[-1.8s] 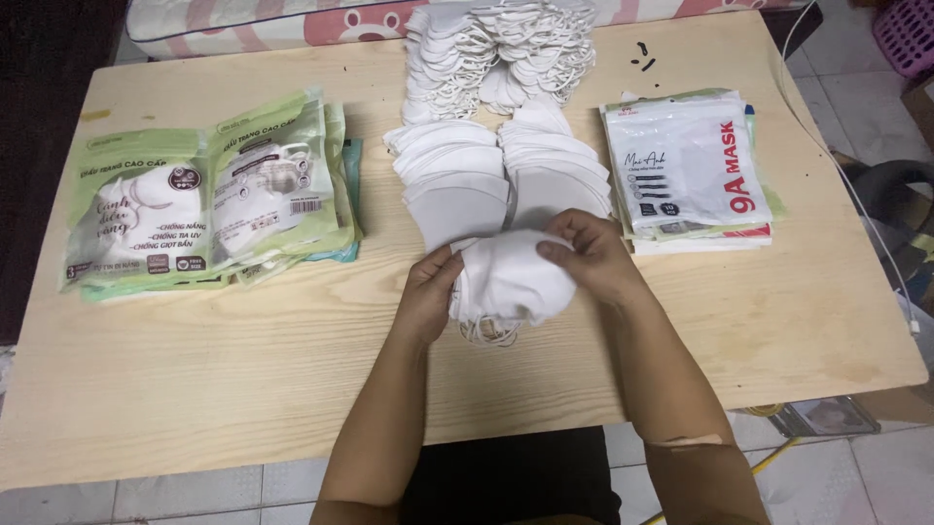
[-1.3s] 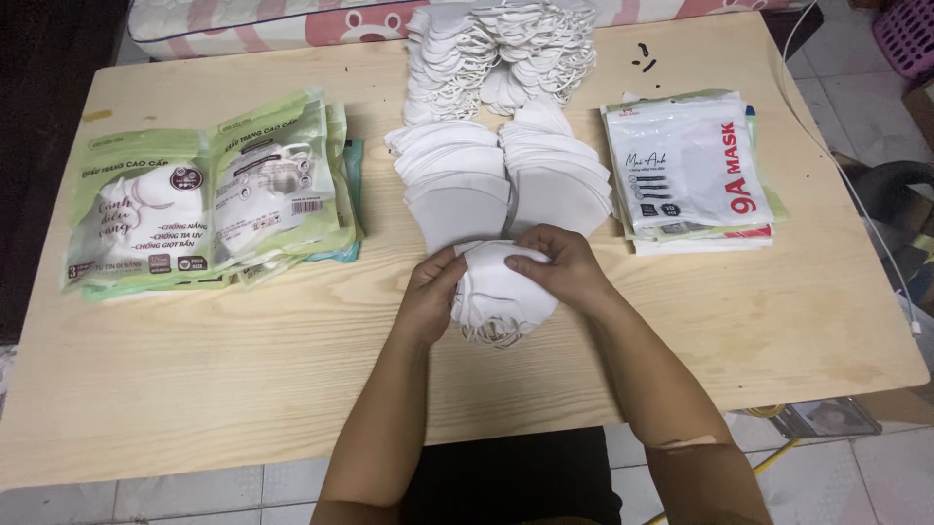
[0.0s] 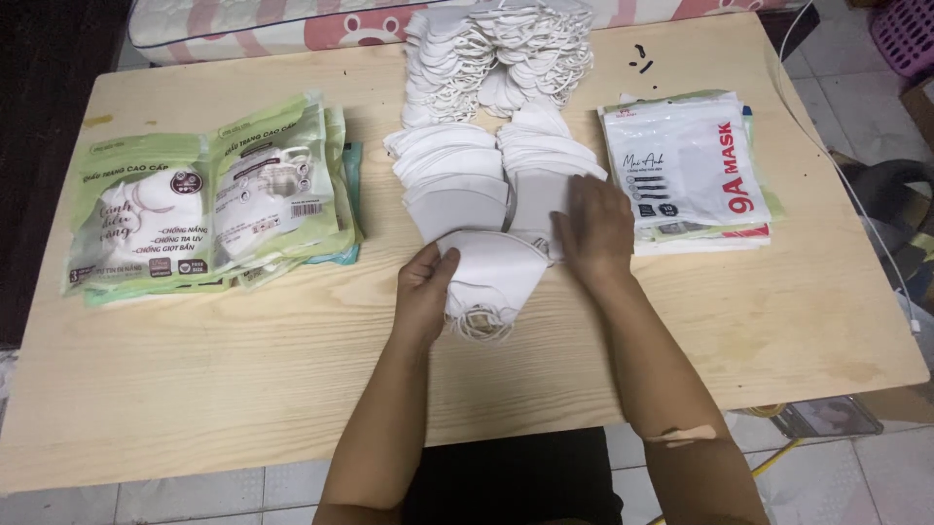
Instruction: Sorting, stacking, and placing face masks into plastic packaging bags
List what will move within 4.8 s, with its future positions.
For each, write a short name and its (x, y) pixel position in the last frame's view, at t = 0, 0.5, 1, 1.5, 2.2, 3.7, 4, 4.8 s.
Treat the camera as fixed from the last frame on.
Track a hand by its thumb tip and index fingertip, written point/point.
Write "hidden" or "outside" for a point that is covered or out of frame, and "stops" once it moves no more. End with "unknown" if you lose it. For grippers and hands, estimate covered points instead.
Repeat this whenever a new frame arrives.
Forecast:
stack of white face masks: (490, 280) (490, 279) (474, 284) (484, 281) (491, 281) (448, 262) (450, 261) (471, 250)
white face mask: (543, 206) (543, 210) (525, 266) hidden hidden hidden hidden hidden
left hand: (453, 251)/(453, 232) (460, 255)/(465, 247) (455, 252)/(464, 239) (449, 247)/(463, 254) (446, 245)/(463, 258) (403, 235)/(408, 229) (411, 244)/(396, 219) (449, 243)/(454, 228)
right hand: (557, 215)/(575, 180) (571, 202)/(576, 191) (550, 230)/(565, 210) (507, 249)/(510, 229) (520, 248)/(521, 234) (539, 219)/(540, 210) (550, 211)/(570, 167) (575, 191)/(587, 176)

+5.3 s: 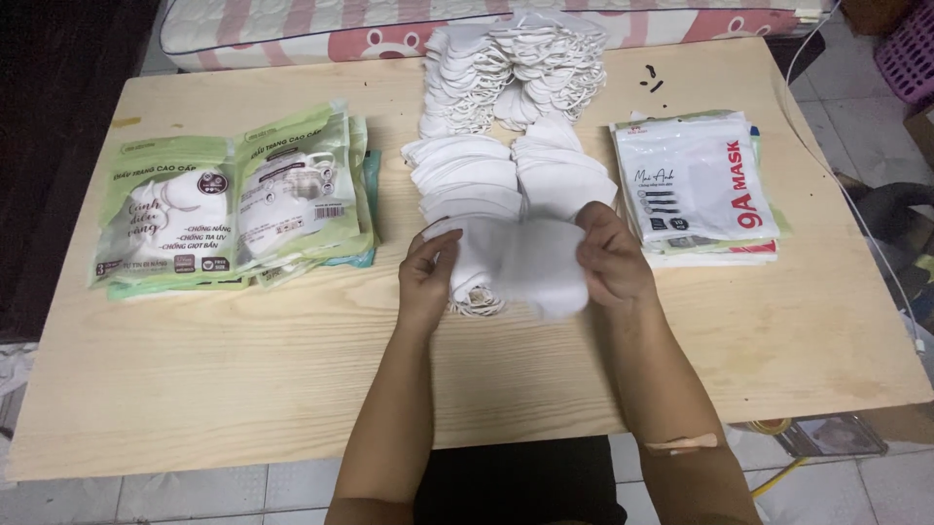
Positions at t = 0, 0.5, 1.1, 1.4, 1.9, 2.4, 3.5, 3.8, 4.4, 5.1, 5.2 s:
stack of white face masks: (473, 262) (488, 267) (492, 267) (492, 271) (430, 258) (421, 269) (479, 269) (476, 268) (474, 270) (488, 280) (487, 280)
white face mask: hidden hidden hidden hidden hidden hidden (543, 215) (550, 221) (564, 272) hidden hidden
left hand: (451, 245)/(457, 232) (445, 239)/(465, 240) (449, 242)/(457, 231) (459, 248)/(464, 237) (371, 241)/(378, 228) (374, 245)/(383, 234) (442, 242)/(451, 237) (437, 243)/(445, 236) (437, 247)/(445, 241) (450, 254)/(465, 247) (454, 250)/(470, 244)
right hand: (577, 251)/(585, 234) (517, 238)/(522, 226) (518, 238)/(522, 225) (510, 243)/(511, 230) (475, 273)/(497, 215) (475, 264)/(494, 207) (550, 214)/(555, 194) (574, 205)/(584, 198) (579, 230)/(590, 211) (508, 249)/(509, 234) (500, 251)/(503, 232)

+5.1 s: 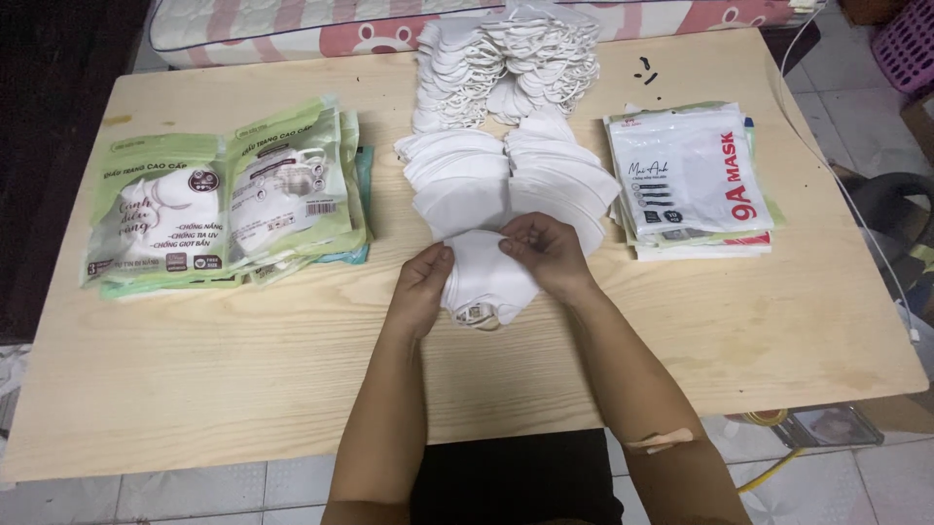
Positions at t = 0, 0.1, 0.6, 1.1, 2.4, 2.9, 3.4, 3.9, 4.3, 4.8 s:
white face mask: hidden hidden hidden hidden hidden hidden (539, 220) (538, 224) (529, 260) hidden
left hand: (445, 251)/(460, 244) (448, 247)/(465, 241) (450, 249)/(466, 243) (456, 253)/(472, 244) (449, 247)/(457, 237) (465, 252)/(470, 239) (450, 245)/(454, 232) (445, 245)/(449, 234) (443, 246)/(449, 235) (455, 252)/(463, 237)
right hand: (503, 245)/(503, 230) (495, 248)/(498, 228) (499, 246)/(496, 239) (487, 253)/(480, 250) (530, 239)/(538, 222) (487, 252)/(490, 245) (556, 218)/(559, 203) (568, 206)/(570, 196) (546, 231)/(562, 203) (498, 251)/(501, 233)

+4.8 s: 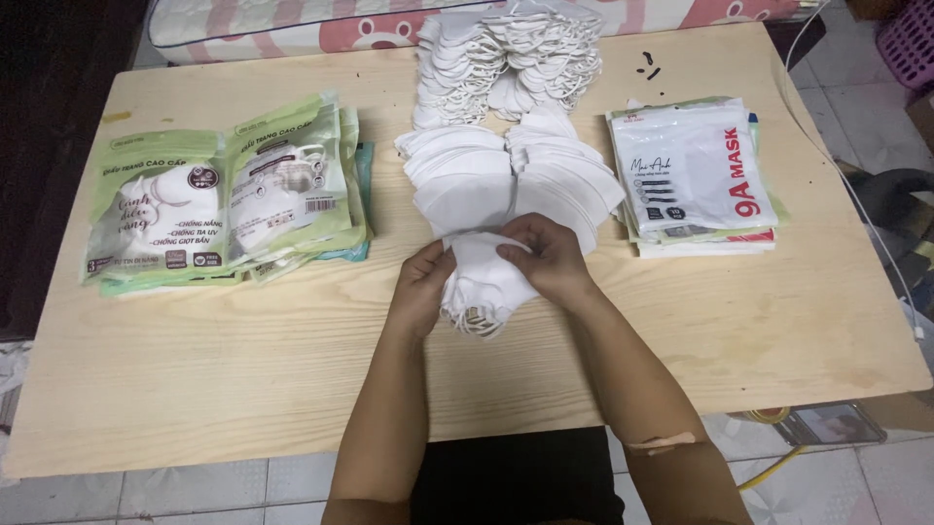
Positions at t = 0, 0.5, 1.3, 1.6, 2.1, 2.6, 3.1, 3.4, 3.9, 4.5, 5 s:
white face mask: hidden hidden hidden hidden (537, 215) (540, 240) hidden hidden hidden hidden hidden
right hand: (499, 248)/(502, 230) (494, 247)/(496, 234) (495, 247)/(494, 236) (532, 220)/(536, 203) (551, 220)/(553, 203) (561, 217)/(575, 190) (491, 251)/(495, 233) (501, 240)/(503, 228) (557, 218)/(564, 199) (580, 200)/(612, 166) (494, 249)/(496, 239)

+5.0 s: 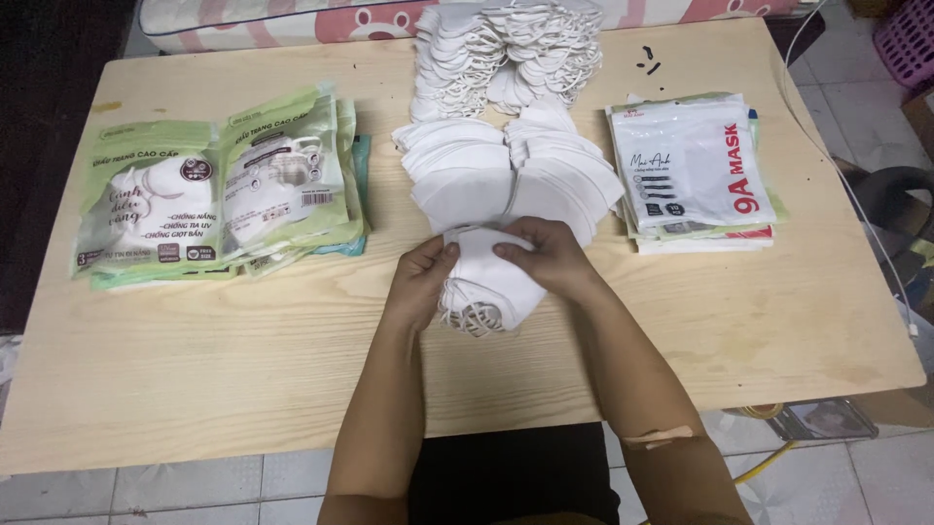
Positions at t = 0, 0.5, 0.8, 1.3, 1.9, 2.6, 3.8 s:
stack of white face masks: (489, 280) (486, 278) (488, 272) (483, 271) (468, 274) (486, 272) (490, 275)
white face mask: hidden hidden (537, 206) (538, 214) (524, 266) hidden hidden
right hand: (492, 246)/(494, 235) (492, 245)/(498, 232) (555, 211)/(568, 195) (567, 203)/(566, 194) (530, 229)/(534, 210) (546, 210)/(546, 201) (498, 241)/(502, 234)

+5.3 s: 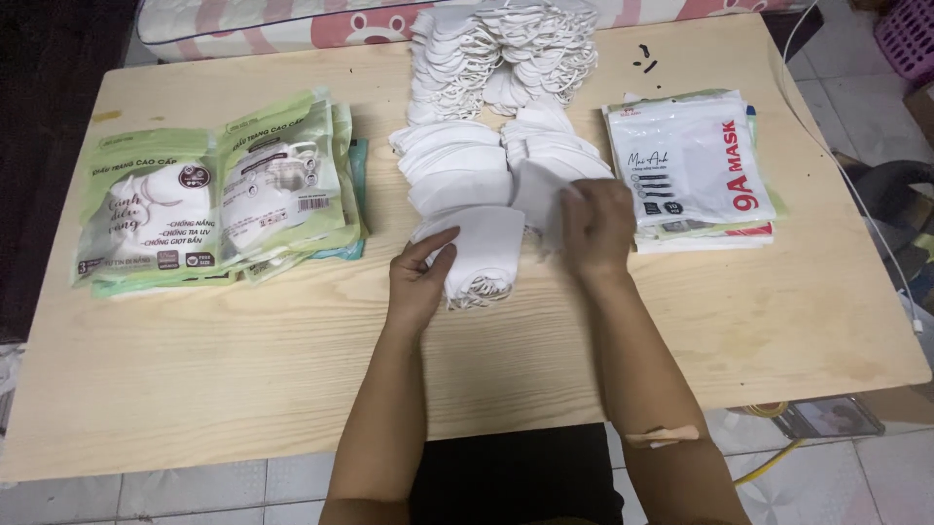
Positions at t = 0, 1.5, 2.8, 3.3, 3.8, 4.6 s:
stack of white face masks: (474, 254) (488, 352) (493, 278) (492, 288) (475, 281) (490, 281)
white face mask: hidden hidden hidden (449, 201) (497, 249) hidden
left hand: (454, 249)/(455, 230) (483, 324)/(492, 309) (453, 246)/(461, 239) (462, 252)/(467, 246) (437, 237)/(451, 233) (456, 248)/(463, 241)
right hand: (565, 189)/(572, 186) (476, 204)/(472, 179) (486, 209)/(485, 196) (459, 167)/(461, 163) (509, 221)/(504, 205) (475, 192)/(472, 178)

